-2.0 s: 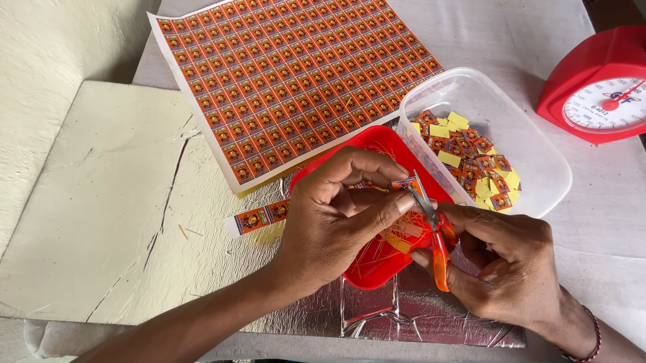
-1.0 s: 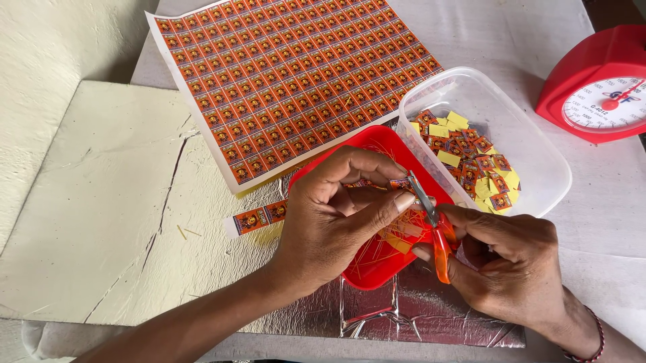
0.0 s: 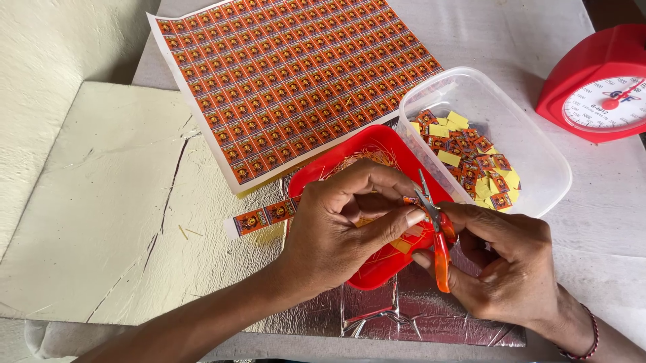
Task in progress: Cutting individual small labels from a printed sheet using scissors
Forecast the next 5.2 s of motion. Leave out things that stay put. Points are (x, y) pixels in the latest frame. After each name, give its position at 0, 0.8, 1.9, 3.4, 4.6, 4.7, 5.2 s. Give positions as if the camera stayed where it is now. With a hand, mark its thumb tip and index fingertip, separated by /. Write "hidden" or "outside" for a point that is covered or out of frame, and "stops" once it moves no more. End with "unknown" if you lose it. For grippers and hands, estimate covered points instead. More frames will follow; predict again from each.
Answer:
orange-handled scissors: (439, 231) (439, 229) (439, 230) (464, 229) (458, 225) (475, 219) (467, 219)
small orange label: (412, 202) (414, 201) (402, 187) (403, 183) (407, 183) (416, 196) (429, 216)
left hand: (417, 216)/(412, 194) (419, 217)/(414, 195) (400, 193)/(396, 176) (401, 195)/(395, 160) (406, 192)/(391, 164) (412, 209)/(402, 172) (430, 237)/(422, 207)
right hand: (413, 258)/(428, 220) (415, 256)/(429, 219) (414, 260)/(429, 223) (468, 278)/(440, 251) (440, 230)/(457, 193) (441, 232)/(466, 187) (443, 227)/(465, 188)

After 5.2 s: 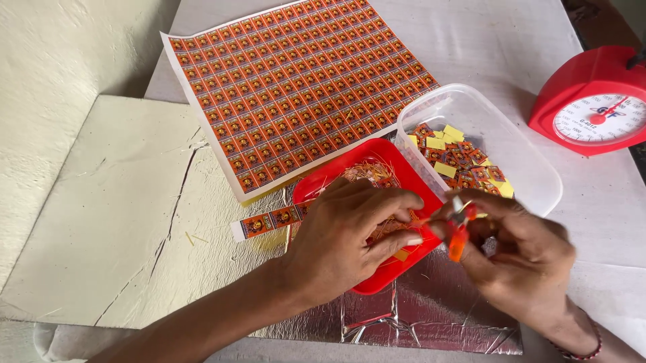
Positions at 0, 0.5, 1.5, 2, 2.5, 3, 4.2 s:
orange-handled scissors: (460, 224) (485, 169) (448, 200) (469, 213) (453, 243) (444, 259) (438, 260)
strip of printed labels: (274, 220) (266, 223) (385, 145) (361, 182) (341, 236) (345, 259) (345, 271)
left hand: (425, 240)/(417, 212) (358, 210)/(363, 183) (374, 165)/(374, 133) (383, 172)/(381, 175) (393, 189)/(410, 165) (408, 233)/(432, 198) (415, 243)/(441, 208)
right hand: (438, 232)/(458, 195) (497, 183)/(491, 160) (454, 204)/(458, 179) (450, 260)/(444, 220) (458, 292)/(426, 260) (441, 308)/(433, 279) (435, 305)/(411, 264)

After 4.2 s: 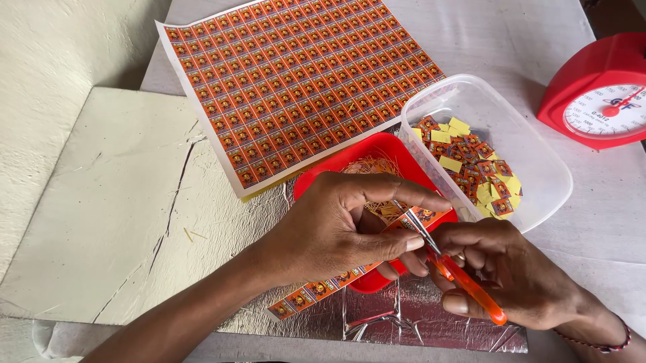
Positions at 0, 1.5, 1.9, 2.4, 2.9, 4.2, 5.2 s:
orange-handled scissors: (444, 260) (445, 260) (445, 260) (444, 260) (444, 260) (441, 254) (476, 216)
strip of printed labels: (347, 276) (346, 280) (346, 282) (344, 283) (344, 281) (341, 279) (343, 186)
small orange label: hidden hidden hidden hidden hidden (426, 213) (374, 154)
left hand: (421, 245)/(449, 208) (421, 245)/(452, 210) (422, 247)/(452, 209) (422, 248)/(451, 213) (421, 247)/(452, 212) (421, 245)/(448, 208) (383, 193)/(391, 148)
right hand: (441, 307)/(416, 264) (442, 310)/(418, 268) (443, 307)/(422, 271) (442, 307)/(429, 279) (439, 308)/(416, 268) (436, 301)/(422, 276) (452, 260)/(457, 228)

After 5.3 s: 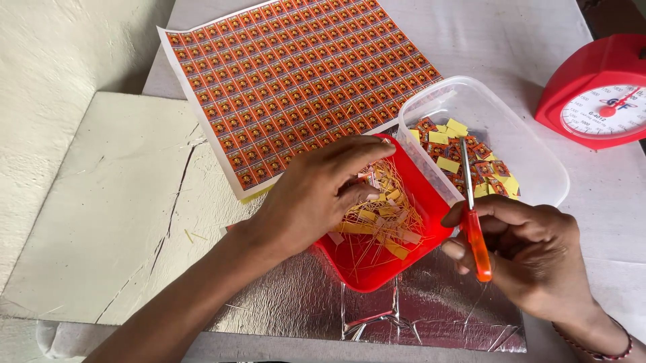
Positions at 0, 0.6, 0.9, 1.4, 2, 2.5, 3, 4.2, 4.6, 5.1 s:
orange-handled scissors: (471, 214) (454, 218) (449, 241) (437, 239) (435, 241) (435, 241) (434, 239) (435, 232) (436, 232) (434, 238)
strip of printed labels: (232, 228) (248, 243) stops
small orange label: (386, 142) (387, 172) (400, 185) (400, 202) (404, 207) (403, 207) (401, 206) (397, 201) (397, 201) (402, 213)
left hand: (379, 197)/(391, 151) (382, 176)/(395, 166) (399, 195)/(400, 181) (407, 215)/(409, 195) (409, 222)/(408, 200) (408, 221)/(407, 200) (409, 221)/(408, 200) (406, 218)/(403, 200) (407, 216)/(400, 201) (415, 227)/(411, 210)
right hand: (447, 255)/(451, 228) (429, 251)/(433, 221) (422, 274)/(426, 235) (413, 269)/(425, 217) (414, 268)/(428, 216) (413, 266)/(426, 219) (416, 266)/(430, 220) (422, 251)/(426, 215) (421, 245)/(426, 219) (415, 266)/(432, 220)

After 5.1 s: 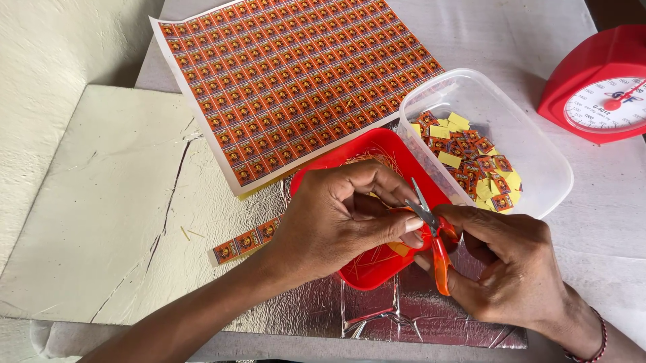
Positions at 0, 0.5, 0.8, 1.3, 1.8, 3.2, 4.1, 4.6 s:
orange-handled scissors: (437, 235) (437, 232) (443, 222) (437, 235) (438, 233) (438, 236) (448, 225) (437, 232)
small orange label: (405, 210) (406, 210) (410, 206) (406, 199) (404, 198) (403, 209) (403, 196) (405, 199)
left hand: (419, 224)/(414, 207) (417, 225)/(409, 209) (416, 218)/(413, 202) (411, 212)/(411, 193) (410, 211)/(411, 195) (418, 223)/(415, 207) (407, 204)/(414, 193) (411, 212)/(415, 197)
right hand: (417, 264)/(435, 216) (421, 254)/(433, 216) (418, 244)/(429, 218) (415, 266)/(433, 212) (415, 263)/(431, 212) (419, 264)/(434, 220) (421, 253)/(431, 222) (419, 257)/(432, 211)

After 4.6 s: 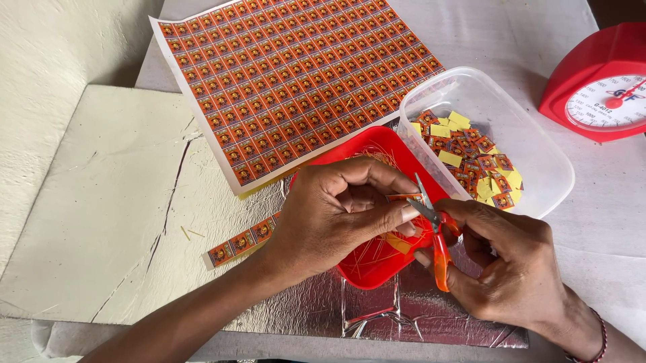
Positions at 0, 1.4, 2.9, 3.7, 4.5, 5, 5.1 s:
orange-handled scissors: (438, 231) (438, 227) (470, 217) (435, 232) stops
small orange label: (406, 198) (401, 199) (402, 185) (406, 187) (402, 186) stops
left hand: (411, 210)/(415, 195) (412, 214)/(406, 202) (403, 196)/(400, 167) (405, 201)/(399, 180) stops
right hand: (420, 256)/(433, 209) (419, 251)/(436, 211) (449, 250)/(476, 210) (418, 271)/(427, 212) (419, 263)/(434, 212) stops

